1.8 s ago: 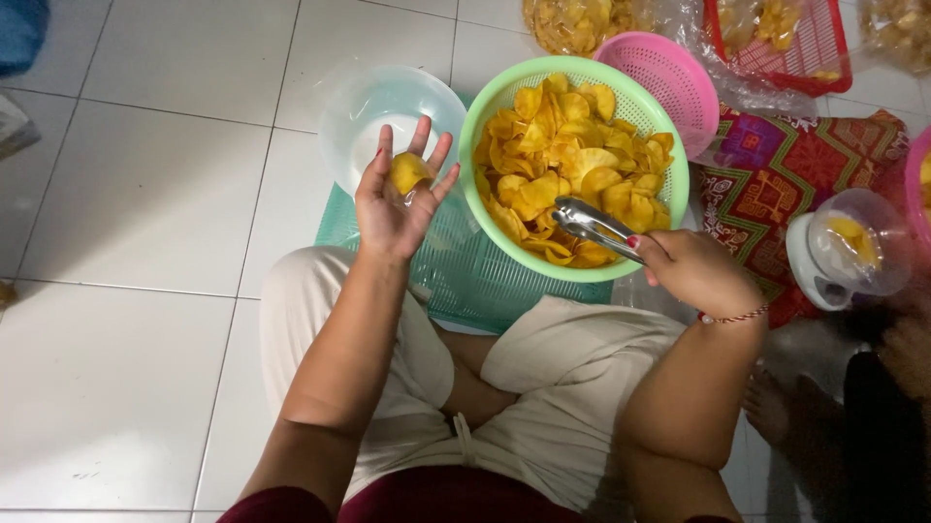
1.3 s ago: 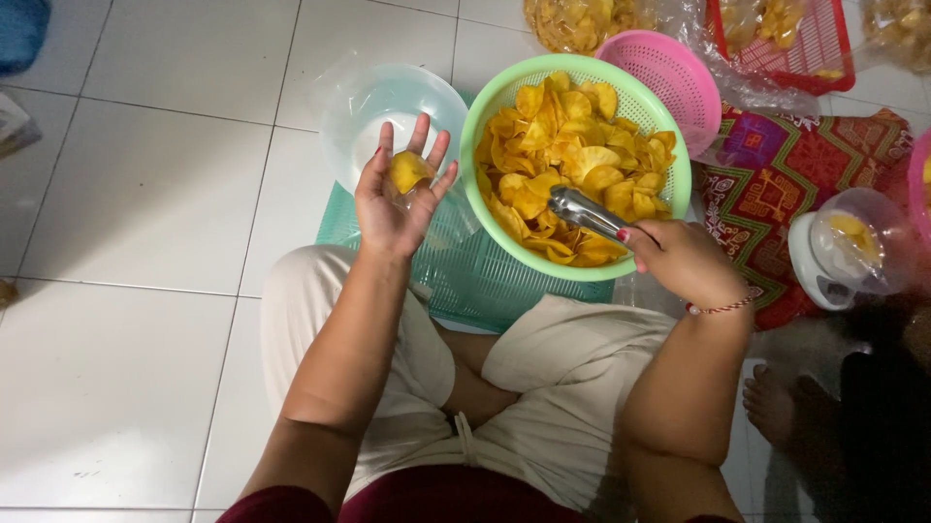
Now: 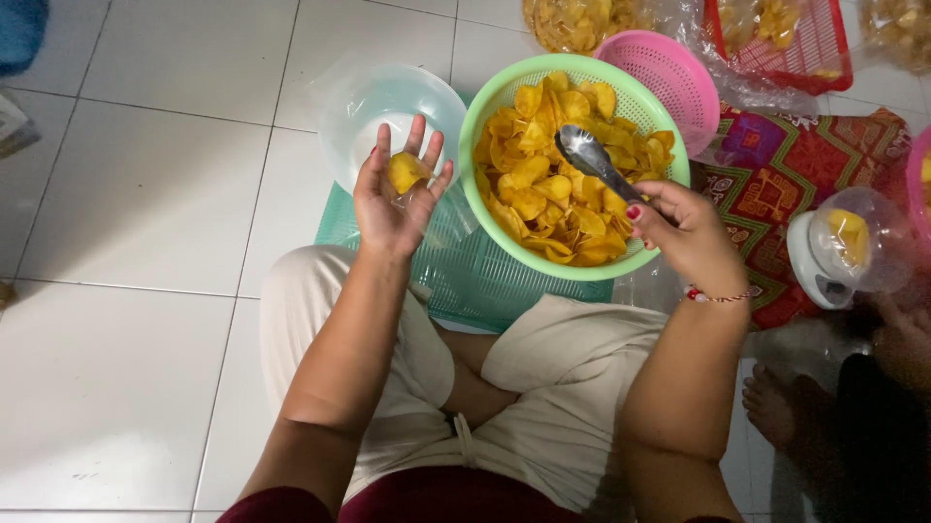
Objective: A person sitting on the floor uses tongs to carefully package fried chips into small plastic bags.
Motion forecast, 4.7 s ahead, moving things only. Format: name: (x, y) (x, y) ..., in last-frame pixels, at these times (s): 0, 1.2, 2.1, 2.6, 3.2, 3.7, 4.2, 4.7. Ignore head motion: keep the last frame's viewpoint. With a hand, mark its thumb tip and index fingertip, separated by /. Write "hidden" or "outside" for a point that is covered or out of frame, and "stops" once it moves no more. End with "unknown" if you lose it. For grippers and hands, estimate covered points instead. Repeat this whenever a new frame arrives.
metal tongs: (605, 171) (612, 189) (476, 236) (574, 193) (543, 267) (503, 234) (495, 232) (489, 232)
small clear plastic bag of chips: (407, 174) (406, 174) (402, 173) (410, 176) (424, 176) (433, 166) stops
round yellow fried chip: hidden (541, 176) (441, 212) (473, 222) (510, 233) (460, 206) (441, 175) (448, 174)
left hand: (376, 147)/(381, 127) (372, 147)/(381, 134) (369, 150)/(383, 143) (376, 155)/(383, 140) (390, 156)/(385, 127) (433, 169)/(415, 130) (434, 171)/(422, 130) (443, 172)/(441, 133)
right hand: (634, 215)/(633, 188) (633, 213)/(636, 189) (505, 247)/(510, 231) (585, 242)/(594, 221) (557, 315)/(554, 302) (519, 271)/(524, 264) (498, 265)/(514, 252) (495, 263)/(507, 252)

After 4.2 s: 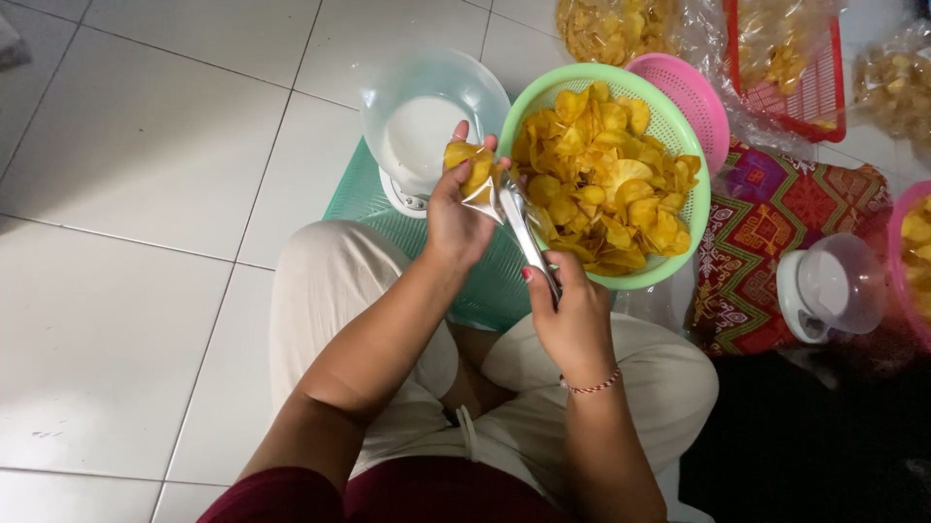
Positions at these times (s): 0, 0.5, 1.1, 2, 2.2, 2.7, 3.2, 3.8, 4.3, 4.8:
metal tongs: (527, 237) (520, 236) (522, 227) (608, 211) (583, 175) (552, 192) (566, 151) (701, 189) (651, 213) (628, 204)
small clear plastic bag of chips: (465, 164) (474, 165) (477, 159) (461, 153) (476, 154) (451, 174) (448, 167) (444, 162) stops
left hand: (469, 167)/(461, 125) (480, 170)/(480, 131) (491, 167)/(504, 150) (473, 164)/(487, 160) (484, 169)/(498, 174) (429, 144)/(425, 122) (432, 144)/(435, 132) (428, 146)/(437, 131) (423, 138)/(429, 137) (423, 140)/(432, 141)
right hand: (528, 269)/(542, 258) (523, 267)/(533, 258) (527, 262)/(535, 252) (562, 254)/(582, 216) (529, 236)/(555, 209) (523, 244)/(532, 240) (540, 223)/(553, 210) (695, 225)/(720, 212) (638, 248)/(679, 234) (628, 230)/(639, 224)

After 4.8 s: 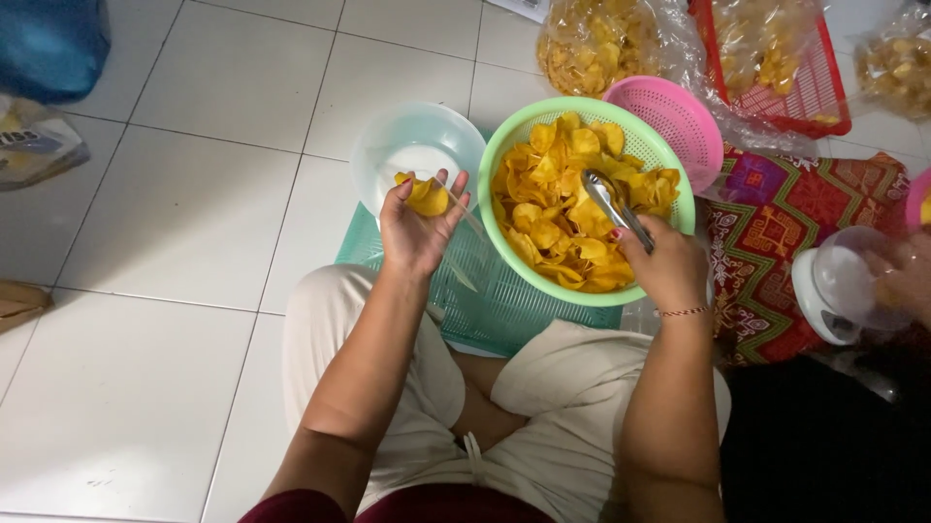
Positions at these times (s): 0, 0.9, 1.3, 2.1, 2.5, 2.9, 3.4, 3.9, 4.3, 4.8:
metal tongs: (618, 211) (623, 214) (629, 201) (621, 208) (616, 210) (615, 210) (612, 210) (560, 242) (584, 233) (580, 263)
long curled yellow fried chip: hidden hidden hidden hidden hidden hidden (559, 175) (491, 216) (514, 203) (490, 240)
right hand: (620, 236)/(634, 229) (628, 239)/(636, 229) (637, 231)/(653, 208) (626, 236)/(635, 216) (627, 236)/(630, 220) (628, 236)/(632, 219) (627, 236)/(626, 219) (583, 265)/(570, 242) (604, 259)/(594, 232) (601, 281)/(594, 253)

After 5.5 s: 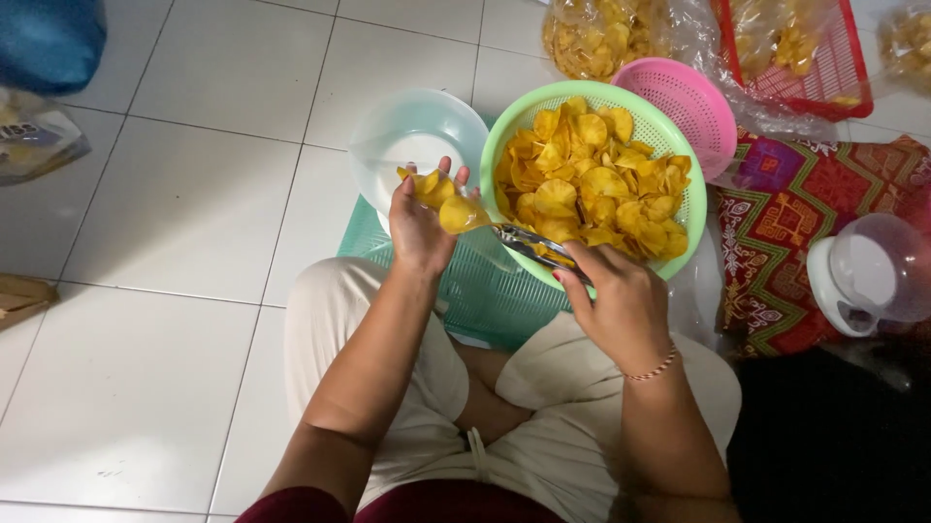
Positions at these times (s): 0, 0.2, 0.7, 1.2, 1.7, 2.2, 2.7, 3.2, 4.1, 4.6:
metal tongs: (538, 248) (509, 240) (504, 241) (487, 238) (486, 237) (546, 205) (531, 219) (540, 217) (525, 221) (543, 214)
small clear plastic bag of chips: (435, 195) (435, 196) (430, 197) (425, 191) (426, 190) (417, 187) (438, 187) (440, 185) (430, 195) (437, 195)
long curled yellow fried chip: (464, 215) (448, 205) (441, 203) (435, 198) hidden hidden hidden hidden hidden hidden
left hand: (405, 175)/(412, 160) (417, 180)/(420, 163) (414, 179)/(424, 171) (424, 181)/(436, 175) (447, 180)/(461, 180) (411, 169)/(437, 172) (447, 185)/(463, 174) (457, 190)/(473, 184) (390, 167)/(420, 156) (404, 168)/(433, 157)
right hand: (560, 277)/(564, 247) (527, 264)/(537, 237) (523, 269)/(532, 242) (511, 270)/(527, 241) (505, 263)/(520, 236) (553, 252)/(546, 230) (508, 273)/(507, 259) (515, 262)/(514, 265) (496, 275)/(518, 256) (519, 263)/(528, 252)

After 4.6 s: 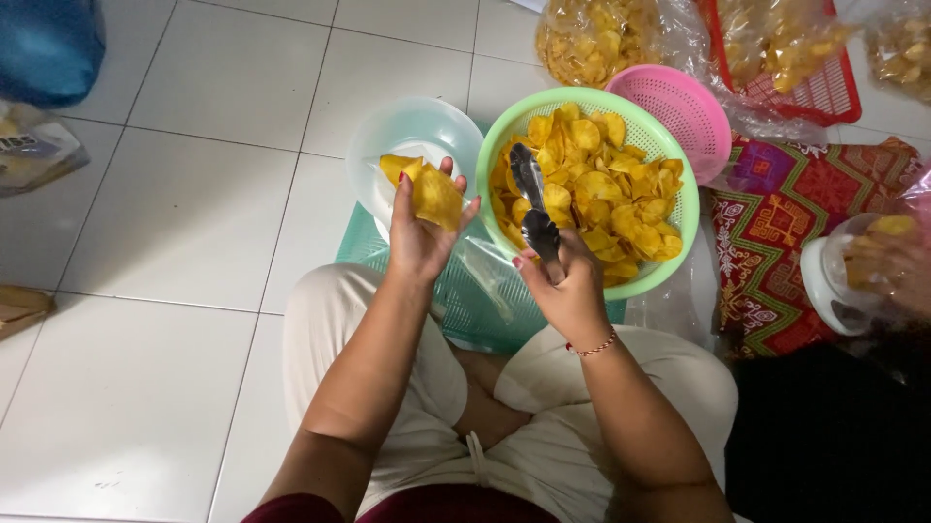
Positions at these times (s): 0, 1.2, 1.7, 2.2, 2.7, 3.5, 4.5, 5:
metal tongs: (537, 214) (548, 206) (531, 214) (535, 224) (618, 178) (627, 217) (633, 209) (636, 203)
small clear plastic bag of chips: (432, 196) (445, 180) (424, 192) (428, 194) (415, 191) stops
left hand: (399, 170)/(427, 159) (451, 200)/(462, 162) (392, 173)/(426, 158) (400, 175)/(433, 165) (377, 169)/(415, 162) stops
right hand: (514, 263)/(523, 252) (525, 248)/(530, 244) (517, 254)/(529, 256) (528, 262)/(523, 253) (594, 229)/(601, 214) (613, 246)/(666, 215) (621, 242)/(661, 210) (636, 232)/(649, 218)

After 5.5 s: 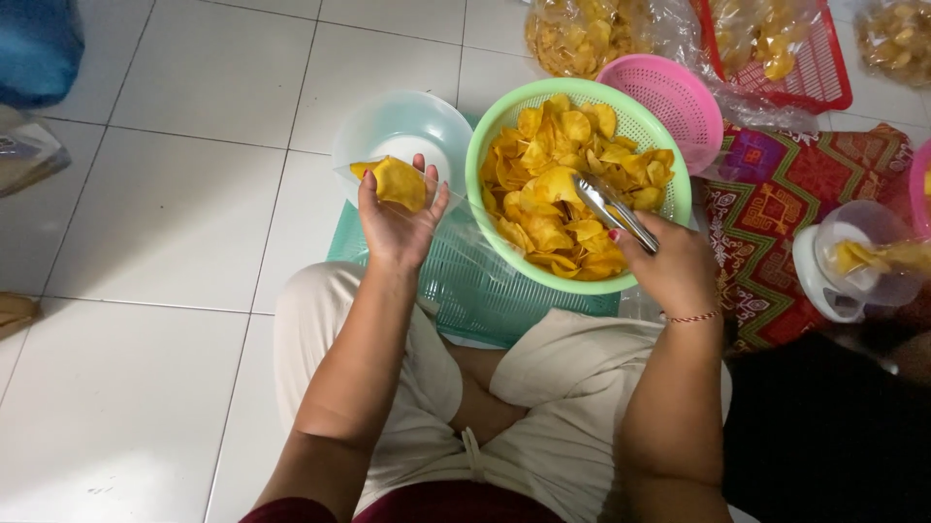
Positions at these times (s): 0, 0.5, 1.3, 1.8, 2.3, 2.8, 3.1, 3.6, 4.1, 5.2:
metal tongs: (615, 212) (618, 211) (614, 212) (605, 262) (510, 251) (478, 246) (476, 245) (479, 242) (492, 236) (549, 226)
small clear plastic bag of chips: (400, 183) (398, 179) (400, 179) (398, 179) (414, 177) (414, 173) (419, 173) (409, 172) (390, 173) (416, 182)
broad yellow fried chip: hidden hidden (580, 202) (539, 223) (459, 206) (442, 198) (444, 197) (438, 199) (409, 188) (426, 194)
left hand: (361, 168)/(396, 162) (355, 170)/(393, 155) (360, 171)/(394, 156) (371, 172)/(389, 148) (396, 173)/(417, 148) (404, 178)/(431, 157) (426, 182)/(452, 166) (417, 176)/(440, 162) (382, 172)/(399, 150) (376, 171)/(412, 154)
right hand: (622, 239)/(634, 223) (633, 243)/(629, 227) (620, 237)/(627, 229) (628, 293)/(626, 265) (540, 272)/(532, 273) (508, 269)/(516, 297) (508, 269)/(502, 284) (506, 264)/(511, 297) (520, 260)/(526, 292) (517, 259)/(518, 213)

